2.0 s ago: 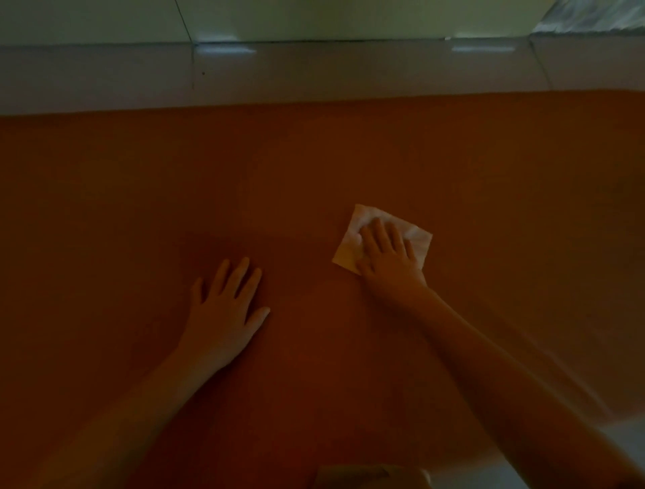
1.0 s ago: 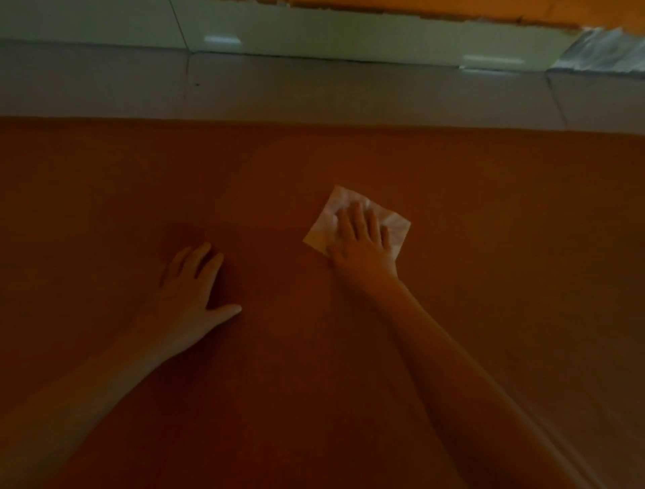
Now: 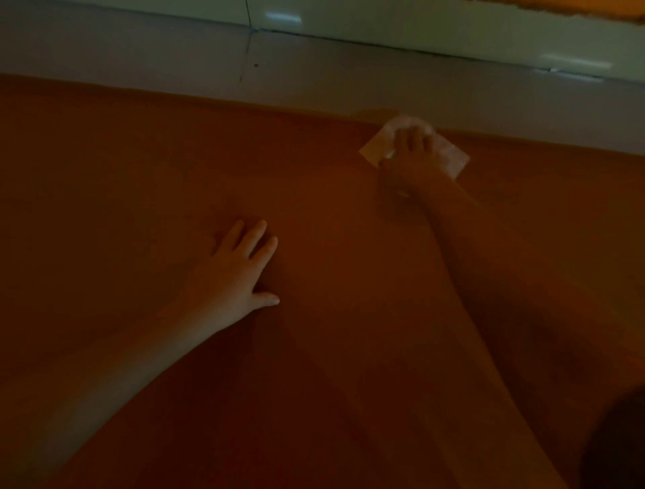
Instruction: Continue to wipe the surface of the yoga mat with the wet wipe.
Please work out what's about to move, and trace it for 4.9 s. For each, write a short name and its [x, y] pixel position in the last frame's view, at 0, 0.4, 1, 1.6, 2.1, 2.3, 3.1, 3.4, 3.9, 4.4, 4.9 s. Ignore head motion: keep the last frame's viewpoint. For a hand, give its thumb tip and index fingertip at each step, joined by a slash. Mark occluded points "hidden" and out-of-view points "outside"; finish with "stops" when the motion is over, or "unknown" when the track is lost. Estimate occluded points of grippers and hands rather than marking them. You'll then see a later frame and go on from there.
white wet wipe: [414, 154] [463, 185] [455, 268] [439, 328] [425, 392] [420, 449] [535, 482] outside outside outside [509, 486]
left hand: [283, 294]/[277, 228] [283, 293]/[275, 227] [282, 293]/[276, 236] [285, 380]/[286, 320] [307, 442]/[307, 372] [287, 462]/[289, 387] [357, 429]/[332, 383] [374, 427]/[355, 378] [378, 435]/[364, 381] stops
right hand: [385, 157]/[402, 128] [436, 189]/[453, 160] [428, 267]/[445, 237] [410, 332]/[425, 294] [394, 406]/[400, 358] [392, 471]/[391, 407] outside/[501, 432] outside outside outside/[509, 453] outside/[476, 430]

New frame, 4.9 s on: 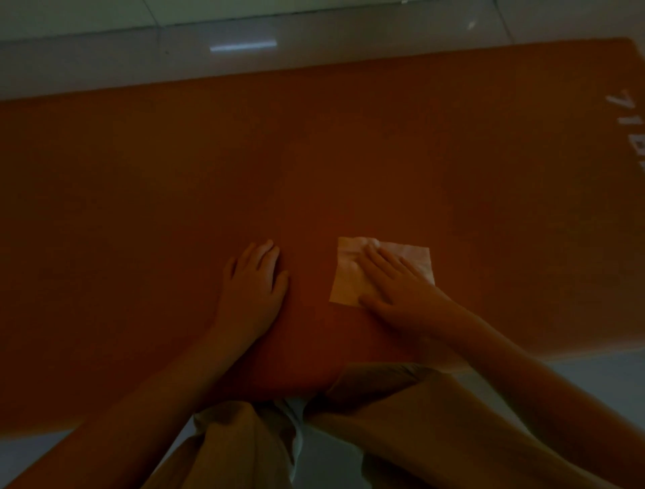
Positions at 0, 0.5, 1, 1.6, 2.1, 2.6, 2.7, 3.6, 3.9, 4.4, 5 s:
white wet wipe: [382, 274] [363, 263] [367, 234] [364, 206] [352, 186] [340, 168] [357, 146] [309, 116] [351, 85] [359, 106] [351, 168]
left hand: [285, 265]/[277, 239] [286, 267]/[278, 242] [288, 250]/[276, 229] [274, 235]/[261, 210] [267, 208]/[244, 179] [281, 210]/[259, 170] [282, 213]/[264, 168] [284, 214]/[269, 169] [282, 219]/[267, 171] [283, 217]/[265, 171] [282, 215]/[269, 175]
right hand: [359, 292]/[357, 248] [341, 279]/[335, 241] [350, 248]/[346, 218] [346, 218]/[345, 188] [337, 201]/[331, 181] [326, 185]/[318, 156] [341, 159]/[338, 130] [295, 129]/[289, 102] [327, 94]/[332, 71] [337, 117]/[343, 88] [337, 181]/[333, 154]

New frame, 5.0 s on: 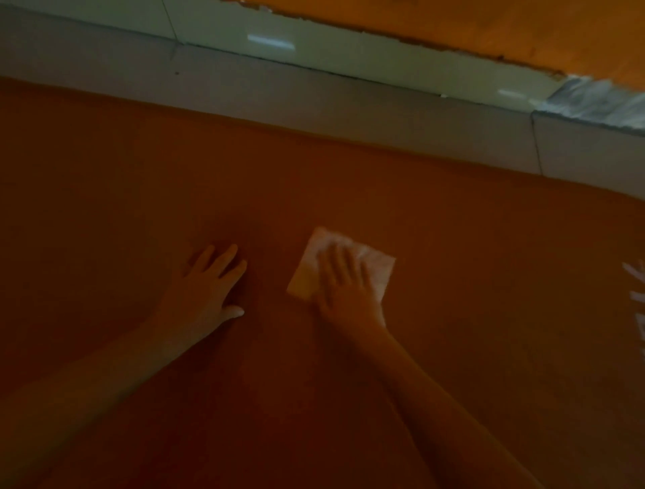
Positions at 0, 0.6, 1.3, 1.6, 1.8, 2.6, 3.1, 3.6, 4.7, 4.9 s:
white wet wipe: [342, 272] [336, 334] [405, 433] [433, 453] outside [466, 465] [465, 404] [445, 354] [446, 250] [454, 210]
left hand: [248, 305]/[247, 251] [262, 355]/[262, 304] [260, 391]/[258, 347] [316, 377]/[295, 328] [350, 381]/[332, 333] [349, 385]/[347, 348] [355, 390]/[342, 354] [344, 392]/[331, 370] [360, 299]/[348, 254] [344, 308]/[340, 262]
right hand: [321, 286]/[325, 248] [316, 348]/[316, 307] [378, 446]/[383, 387] [402, 468]/[406, 408] outside/[437, 447] [436, 477]/[440, 418] [441, 412]/[444, 366] [423, 365]/[426, 324] [433, 262]/[425, 226] [432, 214]/[440, 187]

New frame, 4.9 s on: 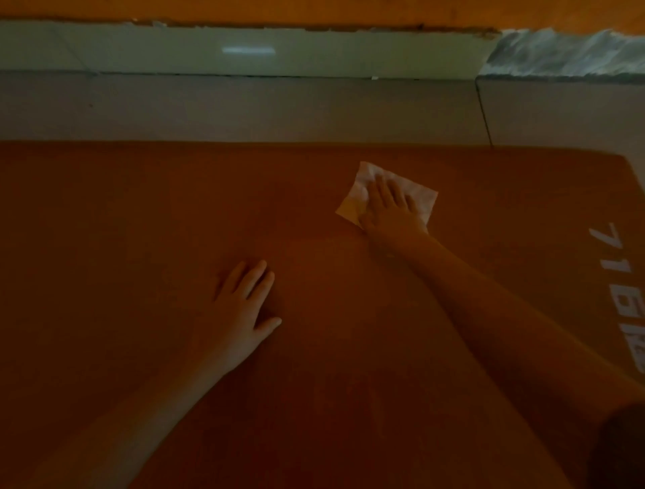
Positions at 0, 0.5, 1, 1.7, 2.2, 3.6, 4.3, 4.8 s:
white wet wipe: [388, 201] [383, 169] [393, 185] [419, 220] [393, 183] [418, 333] [437, 403] [482, 481]
left hand: [278, 324]/[270, 275] [277, 327]/[269, 279] [277, 329]/[270, 279] [274, 328]/[268, 280] [294, 324]/[268, 283] [297, 340]/[282, 288] [327, 420]/[317, 364] [357, 468]/[331, 393]
right hand: [364, 209]/[371, 178] [357, 177]/[365, 150] [376, 188]/[376, 163] [415, 232]/[421, 194] [378, 195]/[383, 159] [407, 348]/[404, 307] [419, 421]/[420, 370] outside/[453, 433]

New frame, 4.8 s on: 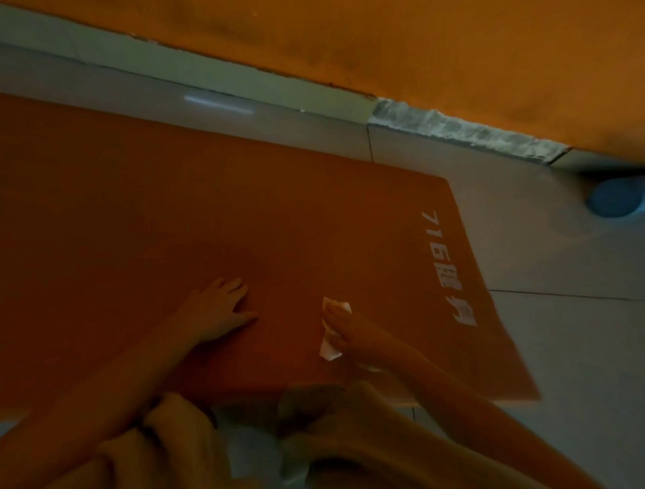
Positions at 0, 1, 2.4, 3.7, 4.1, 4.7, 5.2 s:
white wet wipe: [337, 328] [387, 339] [374, 299] [357, 228] [343, 191] [369, 190] [383, 213]
left hand: [257, 313]/[246, 281] [276, 298]/[269, 276] [293, 300]/[287, 279] [310, 255]/[302, 223] [317, 258]/[317, 225] [320, 263]/[315, 227] [319, 265]/[314, 227]
right hand: [330, 334]/[323, 305] [374, 341]/[377, 315] [370, 302]/[358, 282] [352, 233]/[347, 214] [336, 197]/[337, 178] [362, 198]/[363, 177] [377, 219]/[374, 203]

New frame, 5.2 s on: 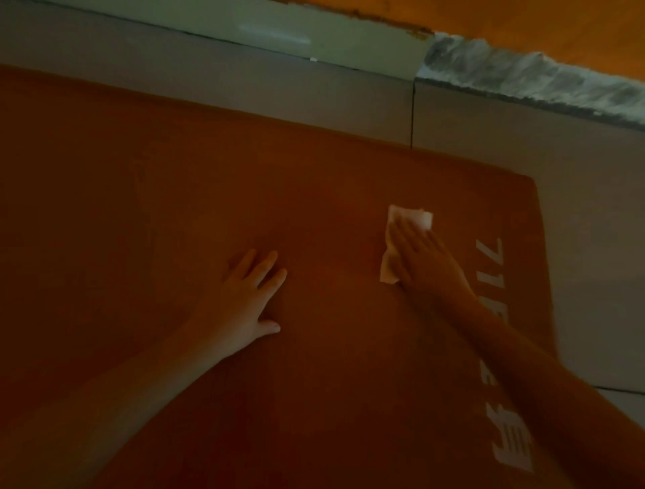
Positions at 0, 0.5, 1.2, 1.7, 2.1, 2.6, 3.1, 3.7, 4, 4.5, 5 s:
white wet wipe: [406, 242] [430, 299] [383, 434] [454, 457] [465, 476] [493, 440] [485, 409] [469, 321] [467, 295] [451, 206] [483, 184]
left hand: [284, 323]/[289, 260] [283, 323]/[285, 273] [259, 425]/[263, 363] [279, 426]/[258, 372] [323, 404]/[312, 354] [333, 405]/[331, 359] [341, 389]/[337, 345] [370, 359]/[348, 321] [375, 311]/[357, 271] [388, 284]/[367, 242] [400, 300]/[377, 228]
right hand: [392, 254]/[396, 220] [413, 308]/[428, 272] [364, 445]/[369, 390] outside/[432, 434] outside/[441, 461] [482, 475]/[464, 420] [476, 423]/[469, 368] [447, 326]/[454, 288] [452, 308]/[450, 263] [436, 211]/[442, 179] [471, 184]/[487, 160]

